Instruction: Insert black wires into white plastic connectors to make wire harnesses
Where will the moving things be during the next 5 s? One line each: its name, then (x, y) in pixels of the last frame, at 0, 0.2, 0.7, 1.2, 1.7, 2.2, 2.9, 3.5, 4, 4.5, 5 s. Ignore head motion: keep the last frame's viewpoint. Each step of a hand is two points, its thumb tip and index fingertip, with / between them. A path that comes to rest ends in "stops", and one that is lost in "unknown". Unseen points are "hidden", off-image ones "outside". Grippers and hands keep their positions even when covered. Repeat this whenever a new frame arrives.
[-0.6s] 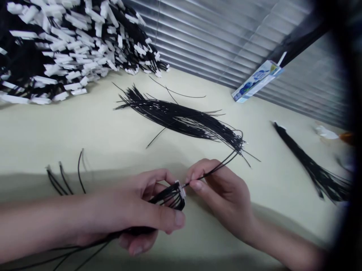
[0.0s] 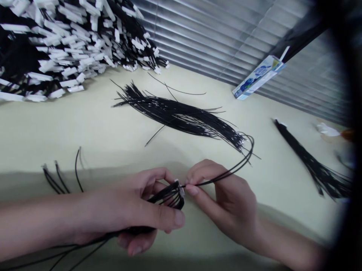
thin black wire: (235, 167) (234, 170) (233, 169) (222, 168) (211, 158) (217, 159) (216, 164) (215, 161) (213, 157) (216, 161) (215, 161)
thin black wire: (238, 169) (237, 172) (236, 171) (224, 170) (214, 160) (219, 161) (218, 165) (218, 162) (215, 157) (218, 162) (218, 162)
left hand: (197, 217)/(177, 201) (197, 219)/(177, 202) (192, 226)/(180, 200) (189, 221)/(178, 204) (192, 215)/(176, 205) (193, 215)/(174, 214) (193, 209)/(176, 202) (189, 211)/(173, 207) (189, 212)/(173, 207) (189, 216)/(174, 212) (187, 216)/(175, 207)
right hand: (189, 192)/(190, 185) (189, 192)/(190, 186) (185, 193)/(185, 187) (185, 193)/(180, 195) (181, 189)/(185, 192) (187, 184)/(190, 188) (180, 191)/(188, 200) (182, 187)/(184, 186) (186, 185)/(189, 185) stops

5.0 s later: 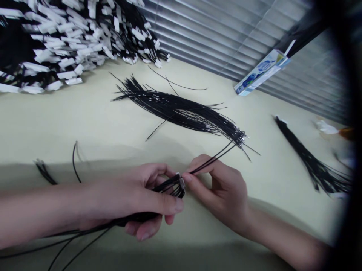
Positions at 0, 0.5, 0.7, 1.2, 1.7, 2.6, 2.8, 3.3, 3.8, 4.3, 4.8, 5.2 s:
black wire harness with white connector: (172, 187) (170, 188) (170, 187) (172, 186) (173, 186) (170, 186) (173, 188) (176, 196) (169, 173) (169, 178) stops
thin black wire: (217, 155) (213, 157) (214, 157) (213, 150) (211, 154) (208, 154) (213, 158) (229, 182) (202, 147) (179, 139) (183, 141) (185, 142)
thin black wire: (219, 157) (234, 167) (231, 168) (217, 153) (210, 149) (182, 140) (182, 140) (183, 138) (212, 154) (205, 148) (229, 158) (211, 149)
left hand: (188, 208)/(175, 200) (193, 203)/(178, 197) (193, 202)/(178, 196) (189, 203)/(175, 204) (189, 203)/(176, 204) (187, 202)/(172, 204) (194, 207)/(173, 206) (198, 218)/(178, 215) (186, 187)/(172, 182) (188, 191)/(169, 194) (186, 192)/(171, 190) (187, 191)/(171, 191)
right hand: (184, 178)/(190, 180) (182, 183)/(187, 193) (182, 184)/(185, 191) (189, 176)/(181, 176) (186, 176)/(188, 176) (184, 180)/(183, 182) (190, 155)/(177, 164) (172, 160)/(174, 167) (186, 175)/(186, 173) (184, 171)/(177, 169) (184, 171)/(181, 168) (185, 170)/(186, 167)

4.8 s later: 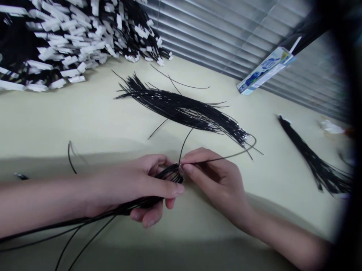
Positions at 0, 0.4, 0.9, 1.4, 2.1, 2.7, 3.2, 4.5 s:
black wire harness with white connector: (171, 175) (172, 174) (172, 174) (171, 175) (170, 174) (171, 163) (171, 164) (171, 174)
thin black wire: (186, 139) (188, 140) (189, 140) (188, 140) (188, 138) (180, 129) (180, 129) (185, 137)
thin black wire: (232, 156) (214, 147) (219, 154) (220, 156) (223, 158) (205, 132) (198, 132) (197, 139)
thin black wire: hidden hidden hidden hidden hidden hidden (227, 122) (211, 141)
left hand: (189, 190)/(173, 188) (190, 189)/(174, 189) (187, 191)/(174, 188) (186, 190)/(174, 183) (188, 185)/(175, 182) (184, 176)/(177, 176) (183, 178)/(176, 177) (185, 191)/(176, 183)
right hand: (186, 168)/(183, 166) (187, 168)/(188, 164) (187, 167)/(187, 164) (182, 171)/(183, 170) (182, 172)/(177, 170) (223, 130)/(218, 129) (243, 127)/(237, 129) (188, 170)/(188, 167)

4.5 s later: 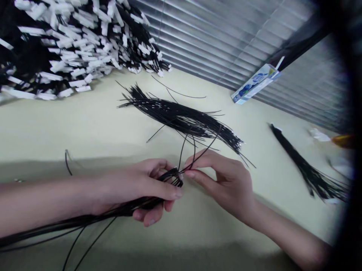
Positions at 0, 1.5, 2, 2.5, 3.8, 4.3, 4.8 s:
black wire harness with white connector: (171, 179) (169, 180) (168, 181) (170, 179) (168, 180) (167, 180) (163, 180)
thin black wire: (183, 145) (185, 145) (185, 148) (184, 145) (193, 151) (190, 152) (184, 151)
thin black wire: (195, 147) (195, 148) (191, 148) (195, 147) (196, 156) (195, 155) (190, 155)
thin black wire: (207, 148) (203, 149) (199, 149) (195, 150) (220, 175) (225, 188) (224, 202)
left hand: (184, 195)/(176, 188) (185, 197)/(175, 186) (188, 191)/(182, 185) (186, 193)/(175, 184) (181, 192)/(175, 181) (181, 186)/(174, 180) (180, 188)/(172, 181)
right hand: (186, 175)/(186, 173) (181, 171)/(192, 180) (177, 175)/(187, 182) (185, 176)/(181, 176) (186, 179)/(180, 174) (186, 180)/(181, 173) (182, 180)/(177, 179)

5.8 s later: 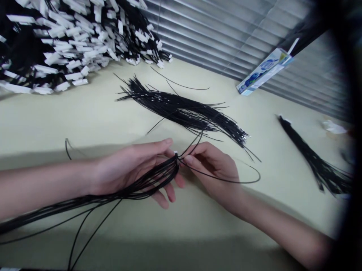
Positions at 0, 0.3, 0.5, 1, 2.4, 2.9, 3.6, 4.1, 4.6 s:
black wire harness with white connector: (166, 170) (166, 172) (166, 173) (168, 180) (165, 184) (162, 177) hidden hidden hidden
thin black wire: (194, 141) (198, 141) (198, 140) (181, 139) (180, 140) (177, 134) hidden hidden hidden
thin black wire: (200, 140) (209, 146) (206, 143) (199, 143) (192, 145) (196, 142) hidden hidden hidden
thin black wire: (232, 181) (230, 197) (234, 198) (213, 147) (205, 147) (254, 164) hidden hidden hidden
left hand: (174, 143)/(185, 172) (175, 158)/(184, 150) (173, 160)/(175, 160) (178, 165)/(170, 171) (165, 168)/(169, 174) (171, 164)/(165, 167) unknown
right hand: (185, 159)/(186, 161) (185, 159)/(184, 158) (182, 161)/(182, 163) (184, 172)/(186, 170) (179, 176)/(185, 177) (215, 197)/(215, 200) unknown

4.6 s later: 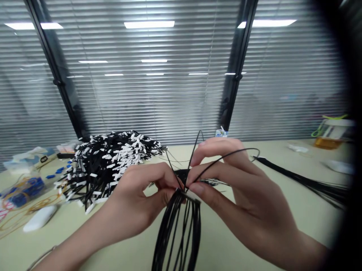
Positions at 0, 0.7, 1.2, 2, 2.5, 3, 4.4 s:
black wire harness with white connector: (182, 209) (184, 207) (182, 206) (173, 239) (188, 247) (185, 236) (176, 239)
thin black wire: (171, 164) (171, 165) (175, 155) (174, 195) (183, 195) (189, 192) (165, 199)
thin black wire: (195, 145) (201, 156) (190, 145) (182, 196) (193, 194) (191, 193) (168, 198)
thin black wire: (225, 156) (227, 157) (237, 163) (194, 199) (197, 191) (195, 194) (169, 198)
left hand: (175, 186)/(175, 198) (172, 185)/(172, 195) (173, 182)/(173, 191) (184, 230)/(183, 237) (175, 218)/(177, 198) unknown
right hand: (195, 183)/(190, 189) (191, 187)/(193, 189) (191, 186)/(191, 190) (178, 230)/(182, 221) (189, 226)/(183, 205) (190, 226)/(186, 222) unknown

